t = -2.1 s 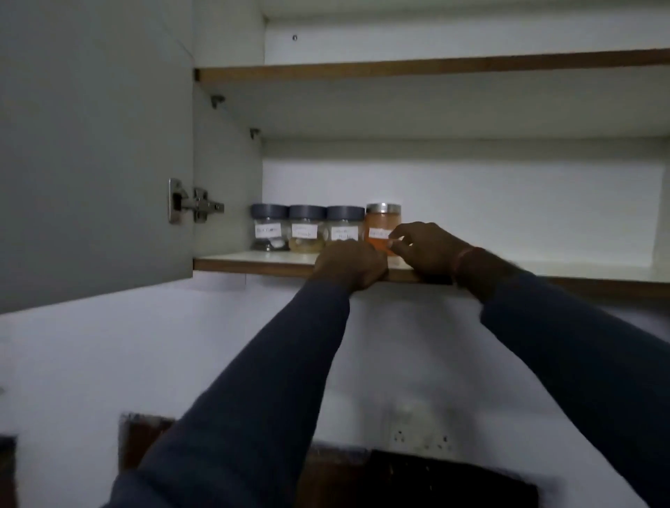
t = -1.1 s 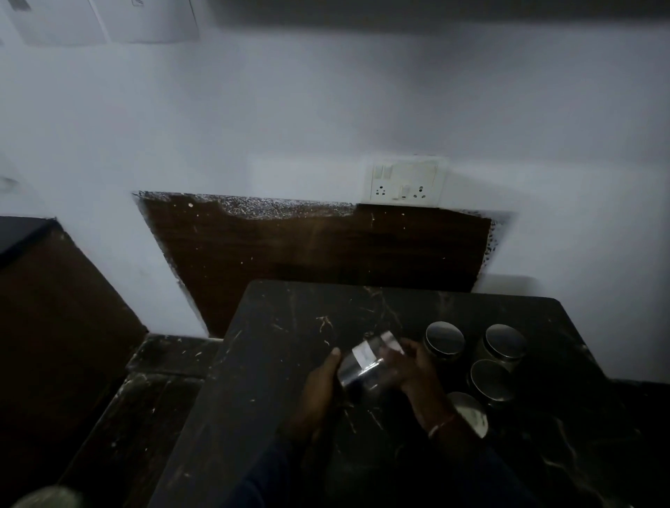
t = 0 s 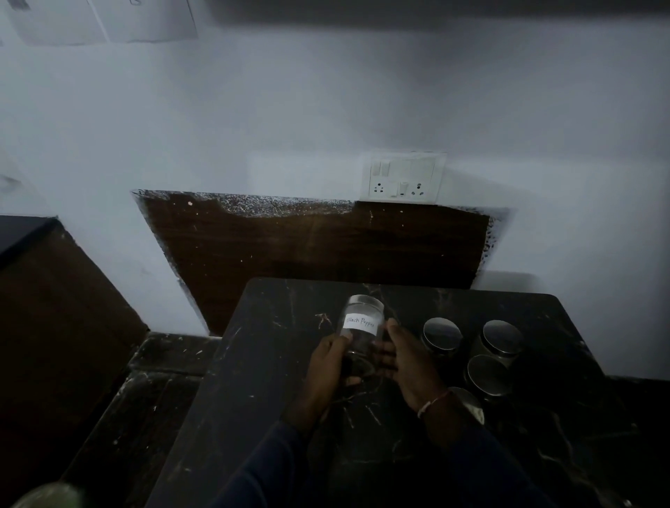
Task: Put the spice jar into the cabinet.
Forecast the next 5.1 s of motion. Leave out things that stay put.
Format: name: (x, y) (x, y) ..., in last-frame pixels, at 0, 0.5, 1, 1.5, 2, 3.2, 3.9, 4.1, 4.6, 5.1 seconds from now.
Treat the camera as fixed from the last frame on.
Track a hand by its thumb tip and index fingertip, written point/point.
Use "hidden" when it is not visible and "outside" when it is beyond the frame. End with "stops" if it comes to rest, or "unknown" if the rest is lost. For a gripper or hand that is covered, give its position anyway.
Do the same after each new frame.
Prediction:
black pepper jar with steel lid: (361, 330) (359, 93) outside outside outside outside stops
cinnamon jar with steel lid: (466, 413) hidden hidden hidden hidden hidden (457, 416) (455, 418) (434, 385) (442, 391)
left hand: (350, 334)/(356, 337) (373, 132)/(341, 77) outside outside outside outside (436, 435)/(441, 394) (433, 437)/(443, 390) (394, 373)/(418, 385) (421, 394)/(416, 395)
right hand: (388, 323)/(376, 323) (378, 73)/(395, 5) outside outside outside outside (436, 416)/(444, 384) (433, 423)/(442, 389) (438, 365)/(437, 344) (447, 372)/(421, 370)

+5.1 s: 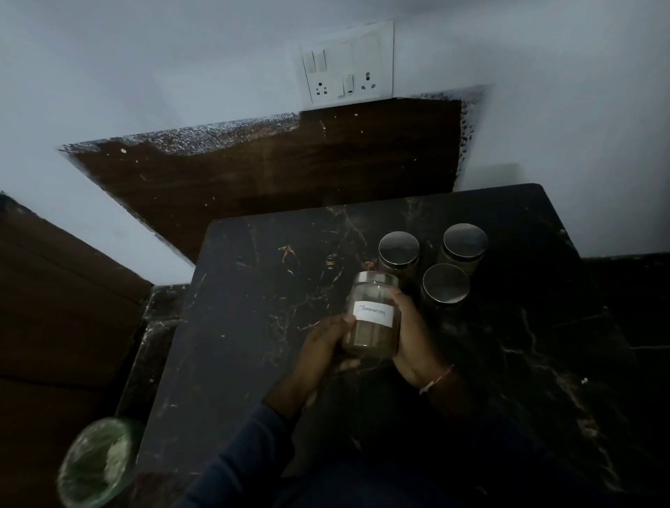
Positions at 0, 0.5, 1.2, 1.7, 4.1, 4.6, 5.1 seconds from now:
cinnamon jar with steel lid: (373, 314) (354, 296) hidden outside hidden hidden hidden
cloves jar with steel lid: (445, 292) (445, 292) hidden hidden (424, 293) (376, 296) (357, 300)
left hand: (356, 318)/(360, 318) (339, 304)/(345, 295) unknown
right hand: (391, 291)/(368, 292) (374, 268)/(357, 272) unknown

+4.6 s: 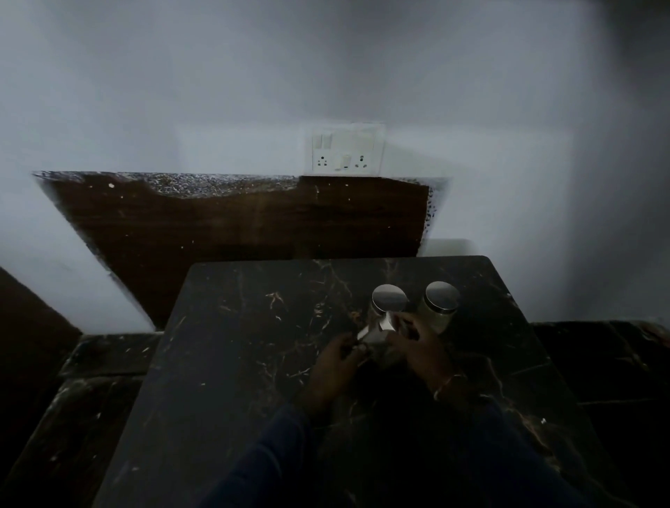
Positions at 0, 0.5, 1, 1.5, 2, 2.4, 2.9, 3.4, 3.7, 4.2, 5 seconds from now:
cloves jar with steel lid: (381, 337) (368, 339) (347, 346) (338, 231) outside outside outside outside outside outside outside
left hand: (364, 345)/(367, 339) (371, 355)/(350, 330) (339, 334)/(352, 345) (334, 260)/(331, 224) outside outside outside outside outside outside (394, 308)/(378, 286)
right hand: (384, 331)/(391, 314) (379, 319)/(371, 320) (355, 310)/(347, 320) (347, 219)/(357, 190) outside outside outside outside outside outside (408, 337)/(417, 317)

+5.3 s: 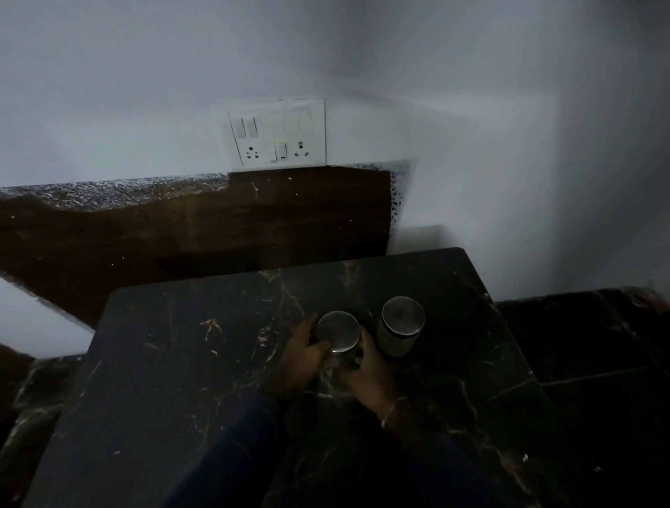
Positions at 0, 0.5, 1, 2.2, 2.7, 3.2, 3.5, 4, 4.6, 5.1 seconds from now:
cinnamon jar with steel lid: (338, 341) (343, 346) (323, 345) outside outside outside outside outside stops
green fennel jar with steel lid: (400, 326) (400, 326) (400, 326) hidden hidden hidden hidden hidden (394, 329) (365, 352)
left hand: (331, 342)/(327, 319) (320, 352)/(331, 348) (299, 352)/(312, 354) outside outside outside outside outside (381, 355)/(385, 333) (326, 331)/(340, 334)
right hand: (327, 373)/(352, 326) (363, 334)/(348, 325) (337, 327)/(324, 328) unknown

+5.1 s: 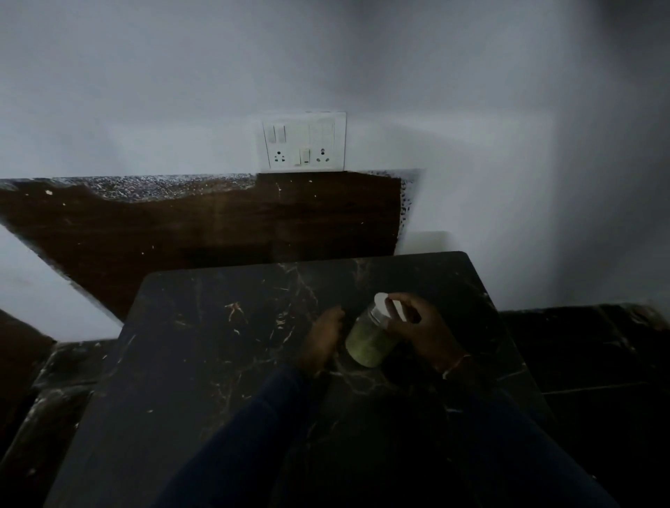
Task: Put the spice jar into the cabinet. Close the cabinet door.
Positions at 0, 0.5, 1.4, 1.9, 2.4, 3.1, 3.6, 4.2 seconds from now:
green fennel jar with steel lid: (375, 330) (353, 315) (376, 50) outside outside outside outside outside
left hand: (342, 309)/(353, 314) (344, 330)/(339, 316) (378, 142)/(342, 14) outside outside outside outside outside
right hand: (381, 319)/(387, 295) (376, 301)/(359, 296) (427, 11)/(387, 42) outside outside outside outside outside

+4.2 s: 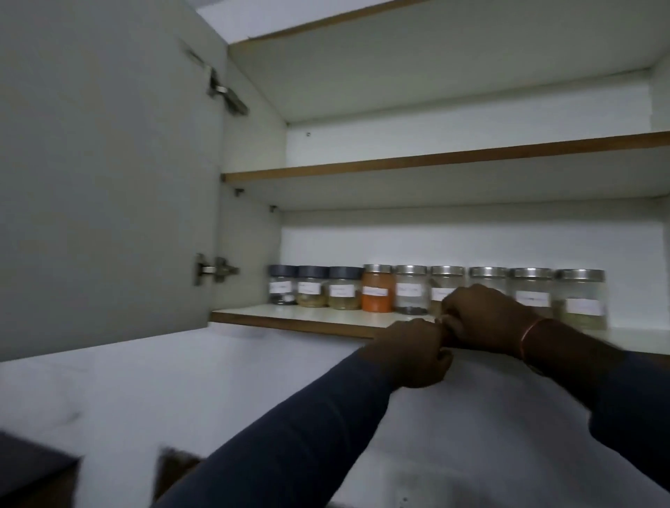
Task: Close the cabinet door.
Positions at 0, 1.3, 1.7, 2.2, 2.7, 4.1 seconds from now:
wood-grain cabinet door with white inside: (107, 178) outside (56, 55) (311, 183) (314, 197) outside
left hand: (448, 352)/(444, 342) outside outside (431, 260)/(407, 198) (439, 265)/(413, 219) unknown
right hand: (436, 317)/(452, 327) outside outside (413, 195)/(399, 204) (423, 215)/(410, 223) unknown

